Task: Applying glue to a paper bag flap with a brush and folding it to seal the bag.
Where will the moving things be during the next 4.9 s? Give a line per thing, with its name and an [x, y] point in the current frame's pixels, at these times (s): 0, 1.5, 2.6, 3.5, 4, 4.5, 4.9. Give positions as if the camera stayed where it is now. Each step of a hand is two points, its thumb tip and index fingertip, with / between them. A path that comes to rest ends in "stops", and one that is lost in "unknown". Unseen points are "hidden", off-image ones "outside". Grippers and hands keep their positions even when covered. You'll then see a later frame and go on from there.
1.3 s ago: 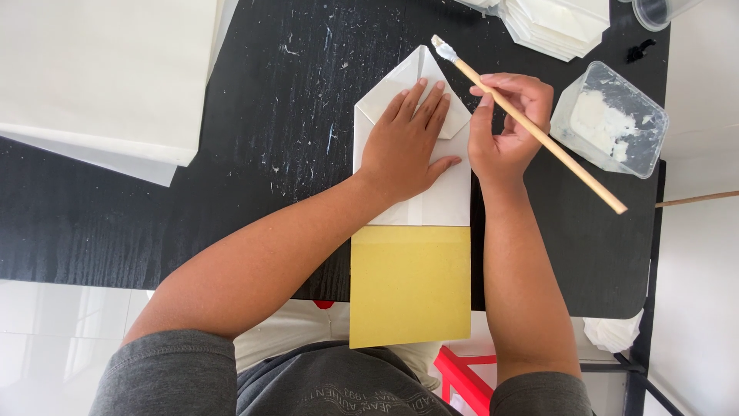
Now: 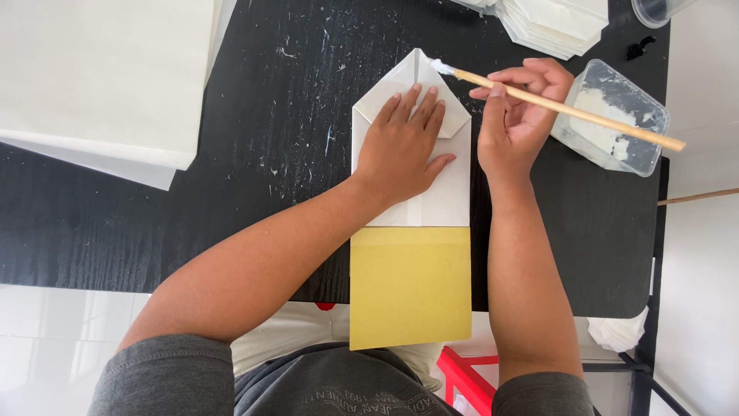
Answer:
wooden glue brush: [554, 105] [588, 96] [537, 94] [555, 106] [577, 110] [608, 94] [667, 115]
right hand: [500, 83]/[526, 66] [518, 72]/[537, 67] [476, 80]/[495, 69] [505, 75]/[517, 71] [509, 85]/[527, 73] [532, 80]/[541, 75] [670, 86]/[658, 60]

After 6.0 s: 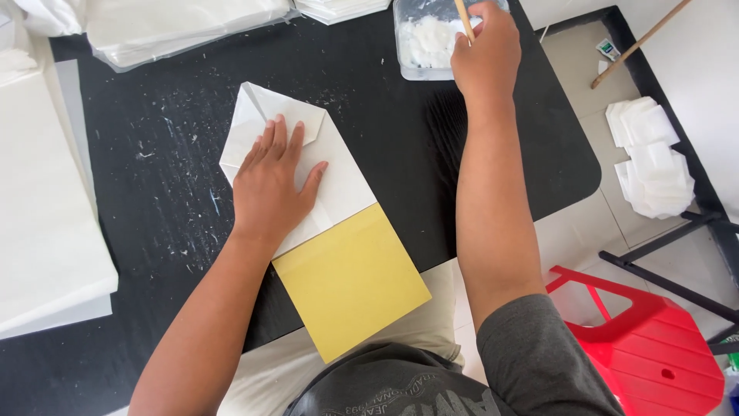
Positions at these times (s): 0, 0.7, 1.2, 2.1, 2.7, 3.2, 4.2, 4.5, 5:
wooden glue brush: [464, 17] outside [471, 35] stops
left hand: [322, 163]/[300, 124] [260, 126]/[238, 109] [257, 123]/[235, 98] [256, 120]/[241, 85] [262, 153]/[258, 108] [272, 167]/[275, 136] [243, 120]/[227, 79] stops
right hand: [464, 35]/[470, 15] [426, 13]/outside [279, 147]/[278, 95] [276, 154]/[271, 84] [274, 150]/[273, 97] [275, 153]/[272, 104] [270, 114]/[255, 79] [261, 113]/[244, 80] [264, 114]/[247, 78]

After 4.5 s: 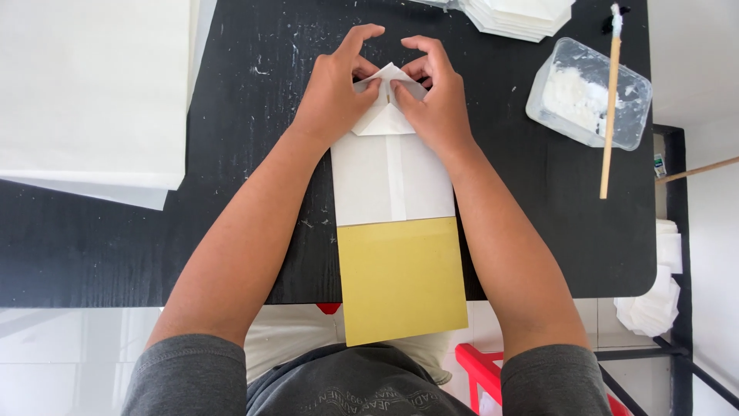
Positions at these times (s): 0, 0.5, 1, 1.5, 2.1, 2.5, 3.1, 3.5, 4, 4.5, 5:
white paper bag: [391, 150] [393, 149] [393, 149] [393, 152] [392, 152] [391, 150] [381, 131] [379, 130] [371, 120] stops
yellow cardboard template: [402, 280] [402, 280] [402, 280] [402, 280] [402, 280] [402, 280] [385, 256] [379, 253] [366, 237] stops
left hand: [375, 82]/[384, 33] [376, 83]/[383, 33] [379, 89]/[388, 48] [378, 152]/[380, 86] [384, 146]/[384, 113] [371, 126]/[356, 94] [364, 107]/[377, 68] [372, 106]/[376, 68] [373, 97]/[378, 63] [366, 89]/[353, 53] [366, 90]/[354, 51]
right hand: [397, 85]/[401, 46] [399, 87]/[406, 46] [400, 84]/[409, 48] [415, 108]/[411, 72] [415, 112]/[404, 111] [414, 115]/[402, 106] [396, 109]/[387, 70] [388, 106]/[384, 60] [385, 98]/[381, 71] [387, 85]/[385, 60] [389, 78]/[396, 52]

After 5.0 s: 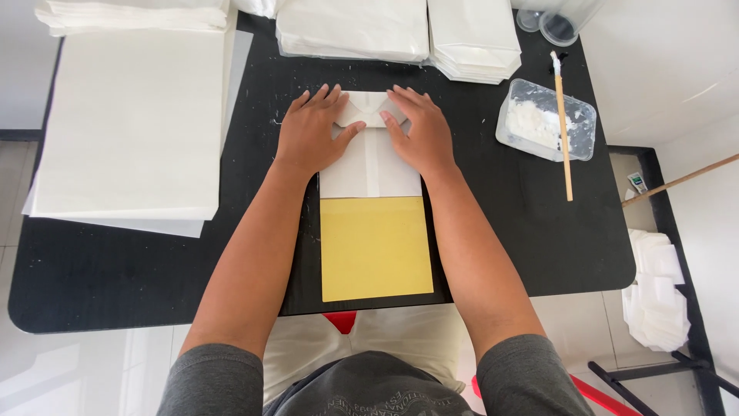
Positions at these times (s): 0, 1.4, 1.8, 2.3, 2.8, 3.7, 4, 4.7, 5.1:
left hand: [364, 126]/[352, 98] [379, 140]/[370, 102] [369, 135]/[356, 99] [368, 136]/[362, 111] [367, 125]/[361, 104] [371, 138]/[364, 106] [364, 132]/[359, 105] [356, 129]/[340, 94] [347, 116]/[333, 81]
right hand: [381, 115]/[386, 96] [381, 120]/[376, 100] [383, 122]/[370, 100] [379, 122]/[373, 113] [382, 121]/[383, 105] [375, 123]/[371, 108] [376, 125]/[377, 100] [378, 124]/[392, 94] [384, 118]/[409, 73]

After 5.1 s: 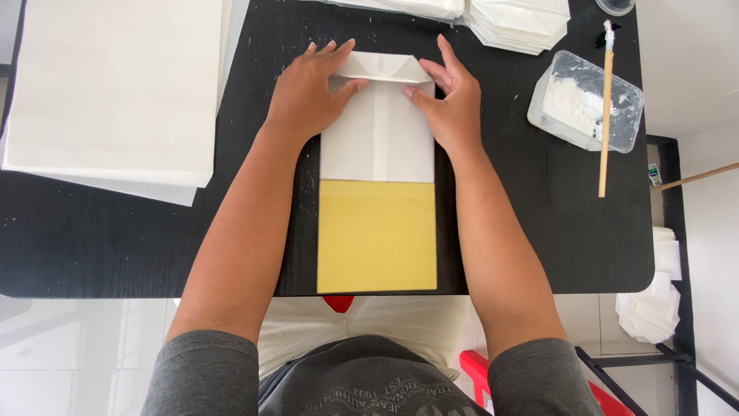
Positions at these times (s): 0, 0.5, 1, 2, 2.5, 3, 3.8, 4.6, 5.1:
white paper bag: [379, 118] [383, 135] [429, 84] [405, 37] [394, 43] [439, 43] [493, 18] [493, 18] hidden
yellow cardboard template: [376, 236] [370, 265] [330, 193] [242, 11] [233, 15] [242, 25] [243, 15] [256, 24] [267, 41]
left hand: [363, 83]/[350, 39] [378, 73]/[349, 23] [365, 59]/[360, 3] [270, 8]/[256, 11] [249, 6]/[235, 8] [189, 1]/[180, 36] outside/[219, 20] outside/[223, 9] [228, 26]/[242, 54]
right hand: [406, 89]/[440, 37] [411, 87]/[419, 49] [490, 41]/[490, 29] [480, 43]/[469, 66] [469, 51]/[469, 70] [515, 41]/[512, 61] [582, 8]/outside [518, 42]/[516, 26] [530, 142]/[506, 105]

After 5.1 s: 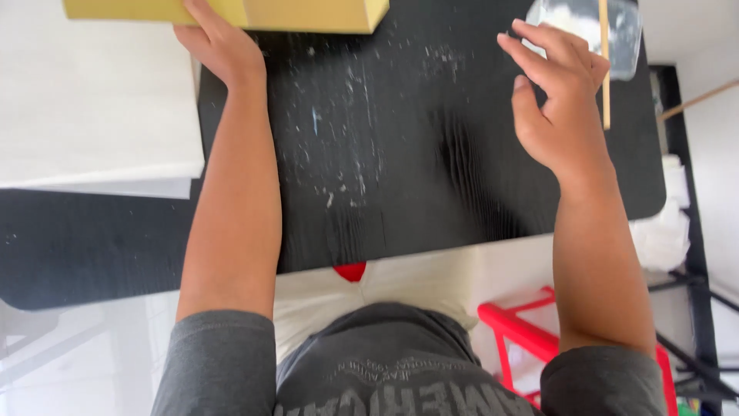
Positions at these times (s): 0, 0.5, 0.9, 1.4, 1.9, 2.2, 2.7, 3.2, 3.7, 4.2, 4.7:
yellow cardboard template: [231, 13] [260, 57] [292, 114] [359, 141] [373, 153] [375, 165] [380, 174] [378, 157] [375, 132] [364, 124] [361, 123]
left hand: [186, 2]/[207, 32] [288, 36]/[262, 17] [364, 161]/[200, 123] [348, 216]/[347, 214] [374, 246]/[371, 220] [375, 241]/[372, 216] [383, 251]/[386, 225] [382, 243]/[382, 207] outside [422, 411]/[415, 356] [353, 218]/[332, 152]
right hand: [525, 82]/[496, 44] [545, 187]/[521, 178] [542, 186]/[518, 178] [542, 189]/[517, 181] [544, 196]/[519, 186] [547, 199]/[520, 190] [552, 205]/[521, 198] [547, 192]/[522, 191] [487, 183]/[477, 166] [409, 166]/[412, 114] [413, 161]/[409, 124]

